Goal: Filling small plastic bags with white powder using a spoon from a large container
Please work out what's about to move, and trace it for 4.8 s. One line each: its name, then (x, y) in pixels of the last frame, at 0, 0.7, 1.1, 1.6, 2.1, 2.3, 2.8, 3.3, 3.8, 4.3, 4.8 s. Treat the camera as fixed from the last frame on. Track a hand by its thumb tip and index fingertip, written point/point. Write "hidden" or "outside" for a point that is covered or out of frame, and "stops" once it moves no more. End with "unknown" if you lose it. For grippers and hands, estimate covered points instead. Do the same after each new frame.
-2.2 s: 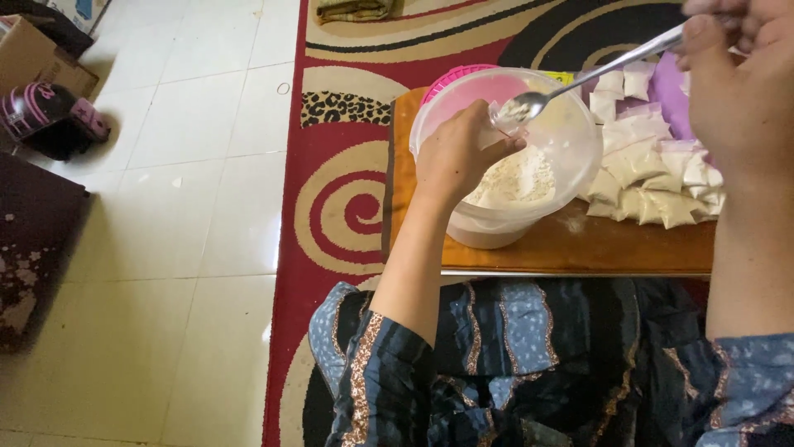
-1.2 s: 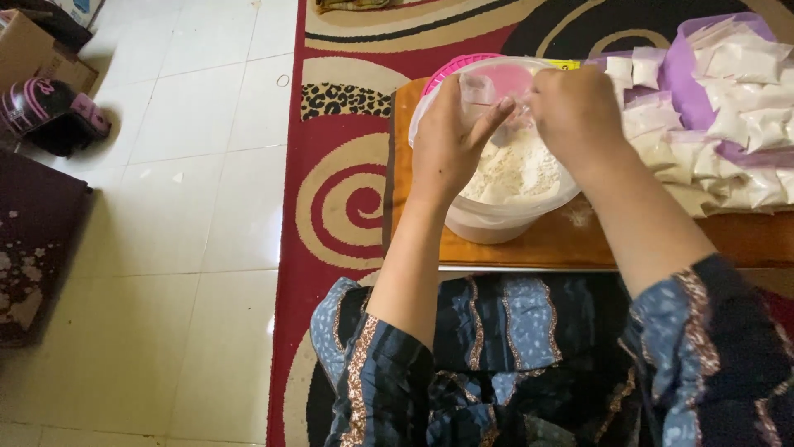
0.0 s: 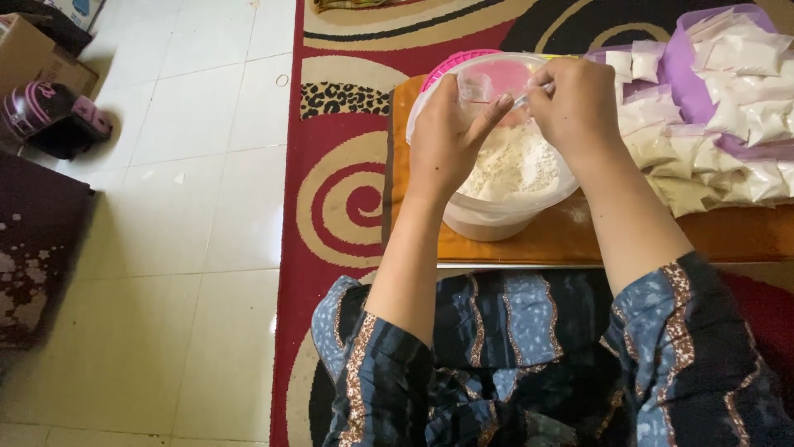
long metal spoon: (528, 97) (529, 94) (546, 80) (594, 56) (577, 55) (578, 65) (548, 83) (527, 96) stops
small clear plastic bag: (475, 93) (474, 92) (478, 97) (498, 113) (492, 106) (480, 100) (476, 94) stops
left hand: (508, 99)/(470, 112) (508, 98)/(472, 113) (510, 105)/(471, 112) (521, 138)/(479, 119) (515, 120)/(475, 120) (502, 108)/(484, 107) (513, 102)/(474, 113) (507, 97)/(475, 112) stops
right hand: (540, 87)/(536, 86) (544, 84)/(541, 79) (594, 52)/(588, 50) outside (646, 30)/(651, 22) (637, 34)/(637, 19) (523, 114)/(515, 109) (537, 86)/(537, 86) (545, 84)/(542, 82) stops

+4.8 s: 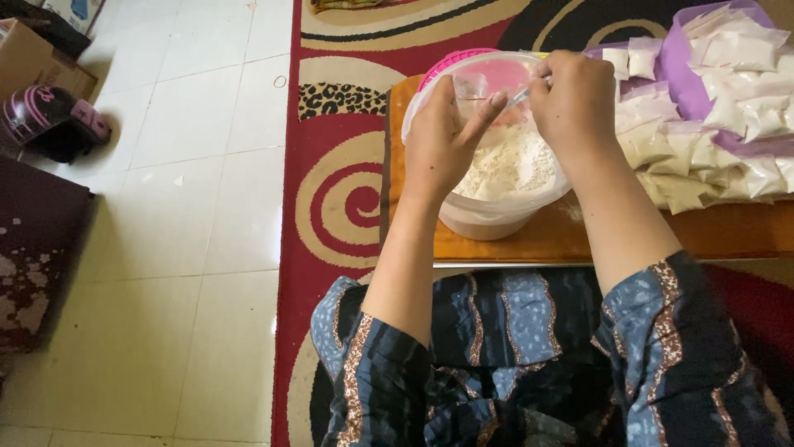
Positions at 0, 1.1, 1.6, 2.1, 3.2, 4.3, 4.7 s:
long metal spoon: (525, 93) (574, 62) (577, 47) (516, 97) (522, 92) (563, 80) (570, 66)
small clear plastic bag: (470, 92) (490, 112) (487, 104) (467, 91) (467, 92) (493, 115) (491, 105)
left hand: (502, 96)/(469, 113) (515, 133)/(472, 124) (505, 114)/(476, 125) (499, 98)/(465, 105) (498, 96)/(464, 117) (515, 133)/(479, 122) (516, 119)/(478, 113)
right hand: (544, 80)/(542, 77) outside (645, 25)/(656, 25) (522, 88)/(529, 88) (546, 79)/(541, 73) (640, 41)/(639, 30) (641, 41)/(647, 36)

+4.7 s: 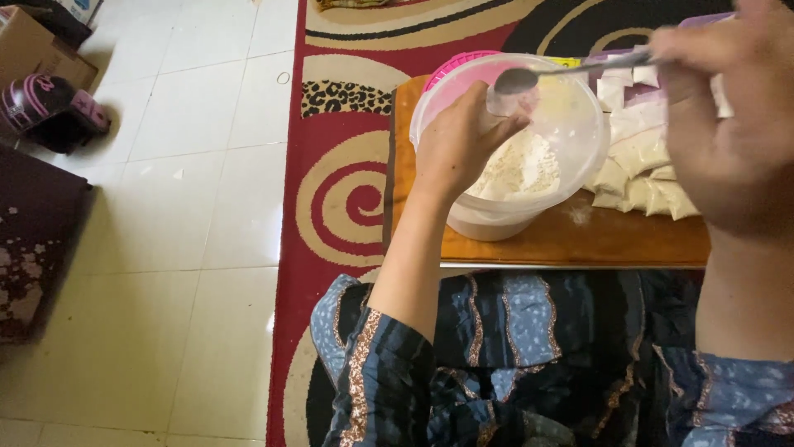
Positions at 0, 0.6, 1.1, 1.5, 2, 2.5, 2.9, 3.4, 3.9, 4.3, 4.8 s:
long metal spoon: (586, 68) (548, 86) (528, 95) (531, 94) (533, 92) (531, 94) (533, 93) (535, 89) (592, 41) (568, 76) (590, 44)
small clear plastic bag: (501, 106) (489, 97) (487, 96) (486, 96) (487, 96) (487, 95) (485, 96) (487, 96) (498, 110) (500, 116) (492, 107)
left hand: (526, 121)/(488, 113) (523, 112)/(482, 90) (515, 107)/(484, 101) (517, 108)/(479, 104) (516, 106)/(478, 105) (515, 107)/(479, 102) (516, 108)/(477, 105) (517, 108)/(478, 106) (526, 121)/(477, 110) (528, 133)/(485, 120) (515, 114)/(483, 125)
right hand: (658, 45)/(665, 40) (526, 93)/(537, 99) (544, 83)/(536, 81) (552, 84)/(546, 75) (552, 82)/(547, 74) (551, 84)/(547, 79) (555, 78)/(550, 76) (561, 77)/(553, 73) outside/(700, 1) (643, 11)/(643, 10) (668, 14)/(670, 13)

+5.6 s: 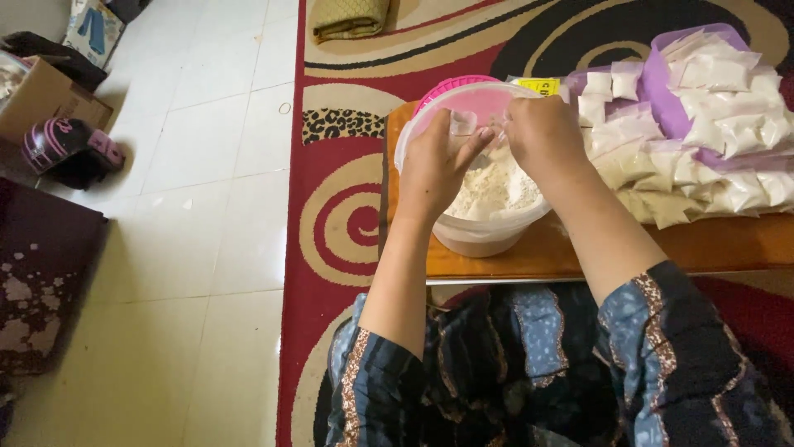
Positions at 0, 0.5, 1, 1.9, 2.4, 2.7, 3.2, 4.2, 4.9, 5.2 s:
long metal spoon: (502, 122) (501, 120) (508, 114) (533, 94) (564, 74) (525, 108) (549, 58) (507, 116) (509, 113) (511, 110)
small clear plastic bag: (463, 125) (461, 124) (460, 121) (470, 125) (482, 131) (478, 130) (468, 120) (462, 117) stops
left hand: (491, 128)/(459, 134) (487, 128)/(456, 136) (487, 125)/(456, 134) (496, 139)/(461, 131) (499, 151)/(467, 142) (501, 144)/(467, 146) (485, 129)/(468, 129) (494, 128)/(462, 124) stops
right hand: (510, 117)/(516, 124) (517, 109)/(513, 104) (527, 102)/(523, 98) (579, 67)/(571, 64) (667, 5)/(659, 7) (565, 66)/(565, 67) (634, 29)/(632, 37) (516, 109)/(513, 103) (525, 101)/(524, 95) (529, 98)/(527, 94)

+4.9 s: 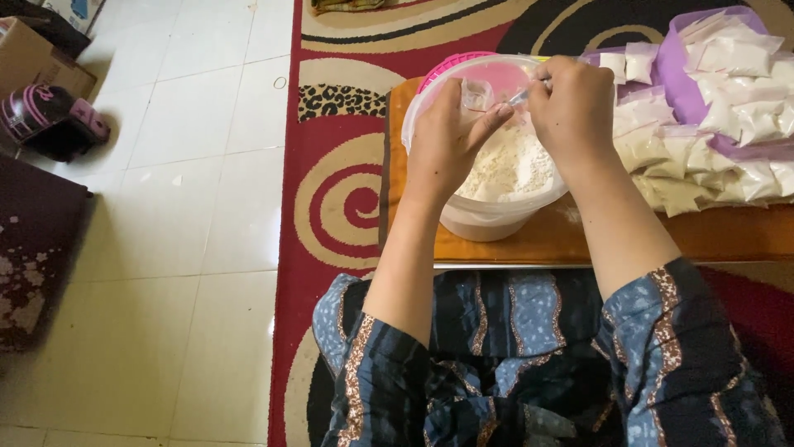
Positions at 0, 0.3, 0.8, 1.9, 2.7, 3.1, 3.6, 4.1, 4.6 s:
long metal spoon: (522, 96) (524, 93) (526, 95) (593, 52) (530, 96) (588, 35) (536, 95) (520, 112) (521, 100)
small clear plastic bag: (475, 98) (475, 98) (475, 98) (490, 115) (484, 111) (476, 100) stops
left hand: (509, 110)/(470, 113) (510, 111)/(471, 112) (510, 111)/(469, 111) (518, 125)/(470, 115) (519, 128)/(476, 113) (502, 108)/(484, 104) (514, 121)/(479, 94) (510, 113)/(479, 105) (517, 118)/(478, 88)
right hand: (540, 83)/(539, 77) (544, 81)/(542, 76) (544, 81)/(543, 77) outside (562, 73)/(558, 73) (678, 2)/outside (557, 67)/(552, 62) (541, 85)/(553, 89) (528, 96)/(531, 99)

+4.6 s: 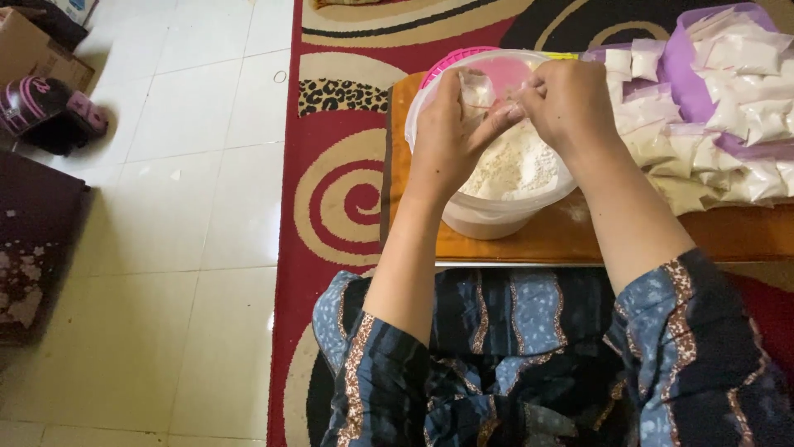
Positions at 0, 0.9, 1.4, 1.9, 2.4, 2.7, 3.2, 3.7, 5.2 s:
long metal spoon: (524, 96) (532, 91) (535, 85) (601, 31) (578, 48) (580, 55) (547, 82) (546, 126) hidden
small clear plastic bag: (475, 94) (479, 94) (483, 96) (492, 108) (493, 107) (496, 109) (489, 112) (498, 110) (507, 113)
left hand: (522, 113)/(481, 83) (514, 105)/(485, 99) (520, 109)/(482, 99) (514, 124)/(474, 100) (514, 124)/(480, 105) (518, 127)/(480, 96) (516, 123)/(483, 109) (508, 112)/(483, 126) (486, 121)/(476, 94)
right hand: (531, 91)/(534, 95) (553, 75)/(548, 70) (559, 71)/(556, 64) outside outside outside (609, 54)/(600, 59) (560, 91)/(561, 111) (521, 100)/(525, 99)

